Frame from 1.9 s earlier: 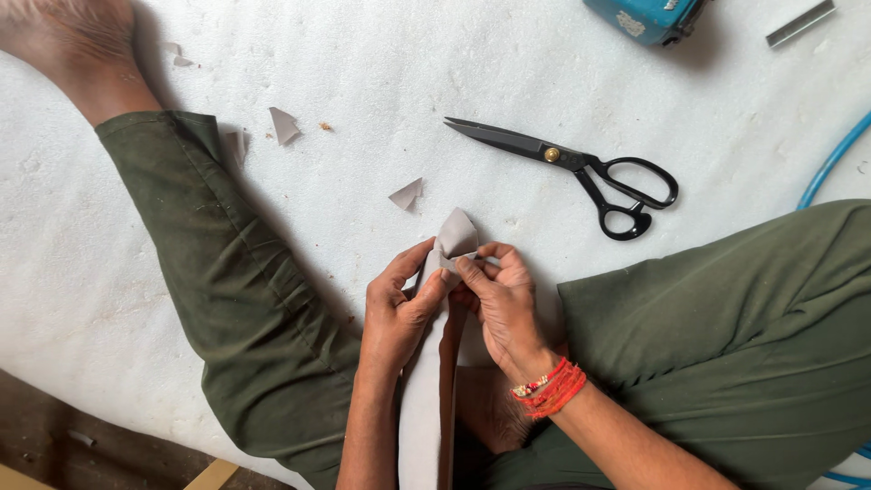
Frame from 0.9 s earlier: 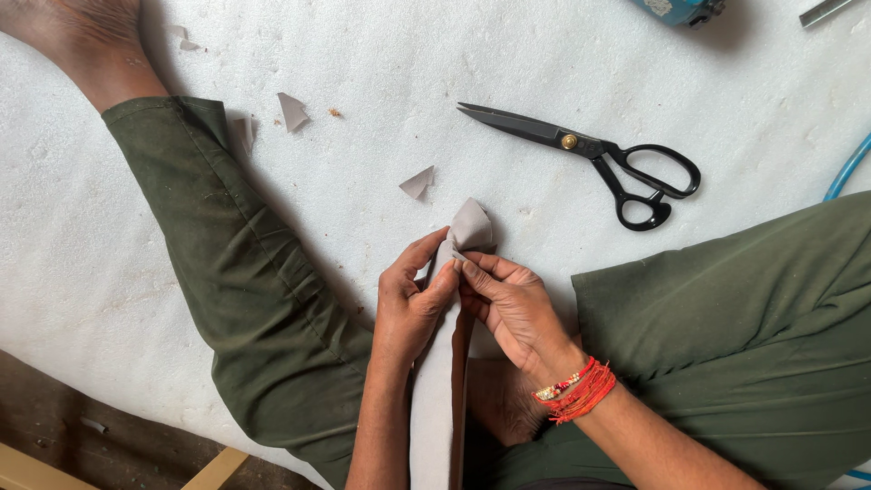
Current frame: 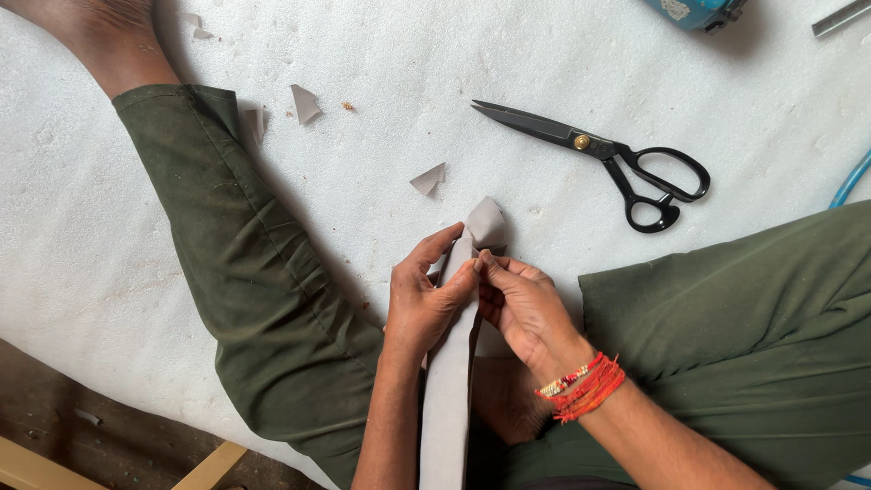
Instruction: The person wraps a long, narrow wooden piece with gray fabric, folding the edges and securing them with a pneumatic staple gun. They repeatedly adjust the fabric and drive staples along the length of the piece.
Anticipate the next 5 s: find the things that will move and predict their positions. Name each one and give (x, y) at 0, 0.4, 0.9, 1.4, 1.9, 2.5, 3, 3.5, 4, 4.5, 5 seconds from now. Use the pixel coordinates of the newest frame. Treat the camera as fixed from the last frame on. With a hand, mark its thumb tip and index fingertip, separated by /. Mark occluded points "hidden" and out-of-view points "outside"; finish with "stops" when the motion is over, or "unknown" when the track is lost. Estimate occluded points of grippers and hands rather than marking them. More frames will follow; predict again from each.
long wooden piece wrapped in gray fabric: (449, 377) (452, 389) (455, 399) (456, 402) (460, 397) (456, 394) (450, 399) (453, 391) (458, 372) (456, 361) (463, 367)
left hand: (476, 268)/(459, 229) (480, 295)/(440, 230) (473, 301)/(442, 247) (467, 295)/(442, 241) (464, 299)/(436, 240) (458, 319)/(420, 268) (454, 316)/(425, 255) (452, 315)/(424, 250) (460, 300)/(428, 232) (466, 202)/(460, 209) (459, 245)/(437, 223)
right hand: (488, 255)/(482, 261) (482, 251)/(473, 259) (480, 252)/(472, 264) (473, 253)/(471, 264) (464, 254)/(462, 263) (478, 254)/(477, 266) (474, 252)/(471, 264) (465, 248)/(466, 261) (464, 242)/(463, 257) stops

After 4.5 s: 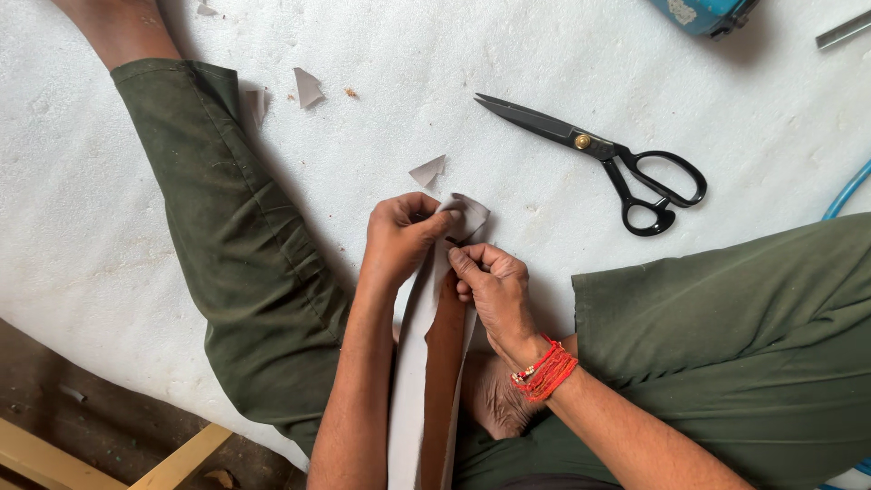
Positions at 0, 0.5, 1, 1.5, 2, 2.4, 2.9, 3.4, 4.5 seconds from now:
long wooden piece wrapped in gray fabric: (433, 370) (440, 376) (446, 388) (443, 422) (443, 365) (434, 394) (447, 394) (458, 408) (460, 412)
blue pneumatic staple gun: (705, 14) (705, 14) (705, 14) (705, 14) (705, 14) outside (689, 106) (480, 245) (526, 210)
left hand: (456, 213)/(449, 219) (446, 255)/(425, 231) (449, 298)/(444, 251) (451, 290)/(446, 243) (446, 295)/(452, 237) (426, 307)/(431, 257) (443, 306)/(442, 258) (450, 308)/(450, 288) (453, 310)/(454, 268)
right hand: (453, 252)/(449, 264) (454, 253)/(452, 262) (461, 243)/(455, 255) (466, 233)/(454, 243) (554, 196)/(556, 172) outside (689, 191)/(688, 128) (487, 285)/(478, 250) (526, 260)/(522, 212)

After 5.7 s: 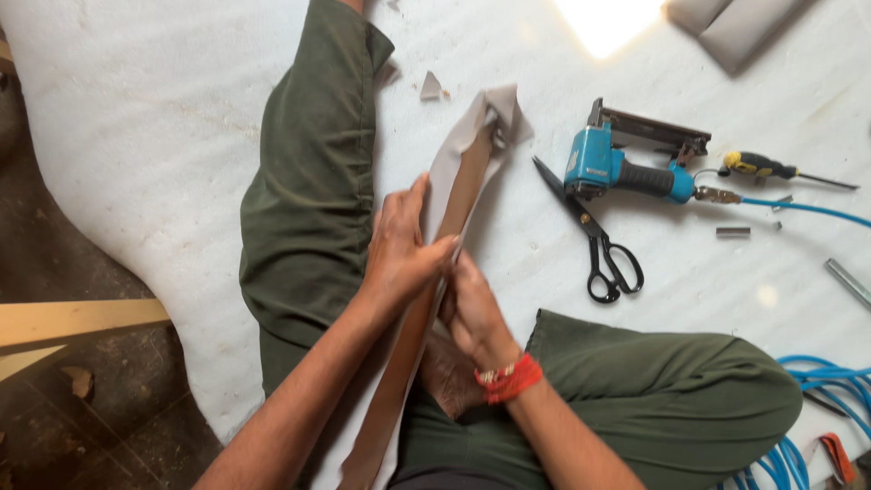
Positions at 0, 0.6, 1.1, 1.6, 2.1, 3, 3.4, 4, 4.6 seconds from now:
long wooden piece wrapped in gray fabric: (425, 286) (427, 280) (425, 284) (419, 274) (416, 261) (428, 244) (425, 248) (427, 251) (434, 248)
left hand: (453, 245)/(416, 177) (380, 380)/(375, 327) (393, 309)/(386, 278) (469, 137)/(476, 132) (476, 152)/(475, 151) (478, 148)/(477, 161) (474, 167)/(476, 167) (487, 172)/(474, 176) (487, 154)/(476, 163)
right hand: (451, 256)/(431, 242) (457, 237)/(443, 231) (423, 281)/(423, 265) (400, 310)/(410, 287) (486, 197)/(487, 182) (486, 181)/(492, 157) (487, 178)/(487, 162) (491, 169)/(483, 165) (506, 179)/(502, 176)

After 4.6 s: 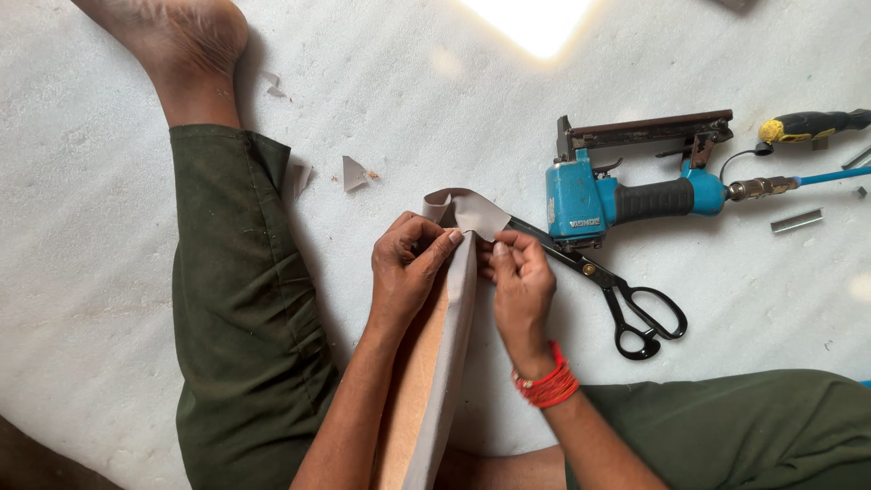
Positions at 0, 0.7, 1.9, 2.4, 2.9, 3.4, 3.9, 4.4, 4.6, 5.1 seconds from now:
long wooden piece wrapped in gray fabric: (425, 381) (426, 380) (431, 376) (444, 375) (444, 372) (446, 376) (469, 375) (482, 378) (485, 379) (489, 381)
blue pneumatic staple gun: (630, 182) (630, 182) (630, 182) (630, 182) (630, 182) (630, 182) (630, 182) (579, 219) (514, 237) (503, 224)
left hand: (459, 237)/(451, 246) (449, 234)/(442, 243) (455, 227)/(448, 243) (462, 226)/(453, 239) (464, 222)/(453, 238) (466, 221)/(457, 237) (480, 219)/(470, 226) stops
right hand: (498, 245)/(494, 235) (489, 285)/(472, 250) (442, 296)/(476, 230) (478, 227)/(479, 215) (434, 306)/(468, 235) (450, 290)/(467, 229) (665, 249)/(659, 142) (611, 268)/(626, 248) (546, 270)/(579, 265) (543, 253)/(571, 241)

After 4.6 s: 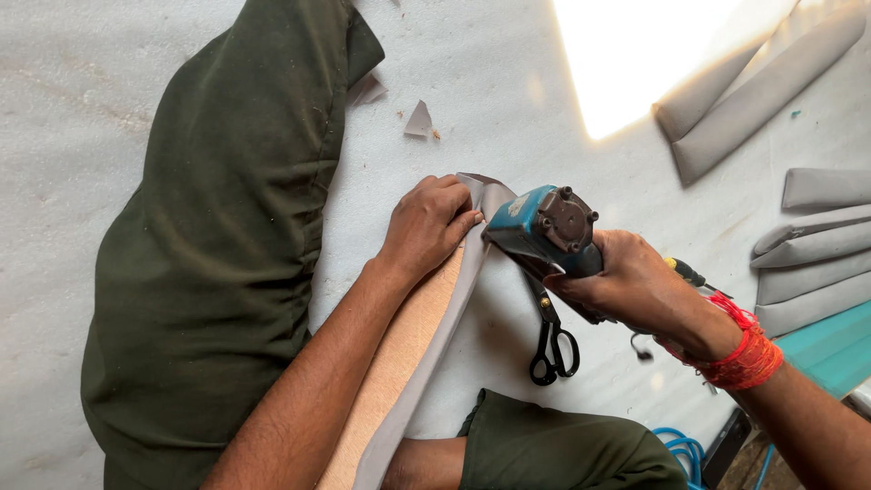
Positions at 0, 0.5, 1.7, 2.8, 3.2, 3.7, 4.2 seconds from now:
long wooden piece wrapped in gray fabric: (406, 357) (405, 361) (389, 368) (419, 385) (406, 389) outside outside
blue pneumatic staple gun: (551, 245) (545, 231) (599, 286) (564, 274) stops
left hand: (483, 218)/(464, 224) (481, 218)/(464, 224) (473, 221)/(455, 224) outside outside (372, 477)/(360, 417) (371, 319)/(370, 295)
right hand: (549, 281)/(568, 289) (545, 269)/(566, 270) (598, 320)/(612, 262) (445, 367)/(422, 351) (442, 339)/(404, 323) outside outside/(485, 471)

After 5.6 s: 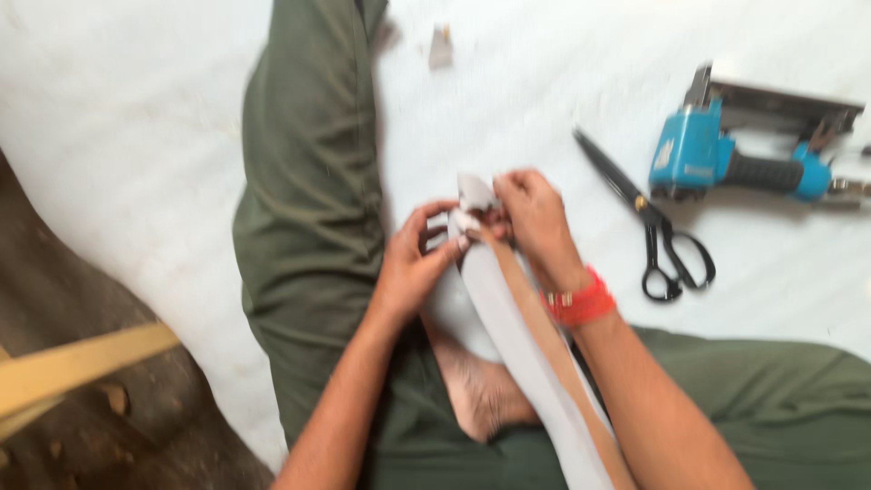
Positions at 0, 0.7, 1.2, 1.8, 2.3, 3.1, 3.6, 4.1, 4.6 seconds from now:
long wooden piece wrapped in gray fabric: (542, 357) (538, 318) (536, 310) (533, 310) (534, 319) (530, 320) (529, 318) (529, 322) (525, 324)
left hand: (466, 239)/(457, 197) (470, 195)/(466, 192) (472, 178)/(466, 185) (468, 180)/(464, 191) stops
right hand: (498, 174)/(493, 178) (486, 174)/(474, 170) (474, 215)/(468, 229) (480, 211)/(476, 194) (473, 225)/(464, 220) (469, 221)/(461, 212) (465, 223)/(461, 207) (468, 221)/(464, 212) (475, 209)/(466, 215)

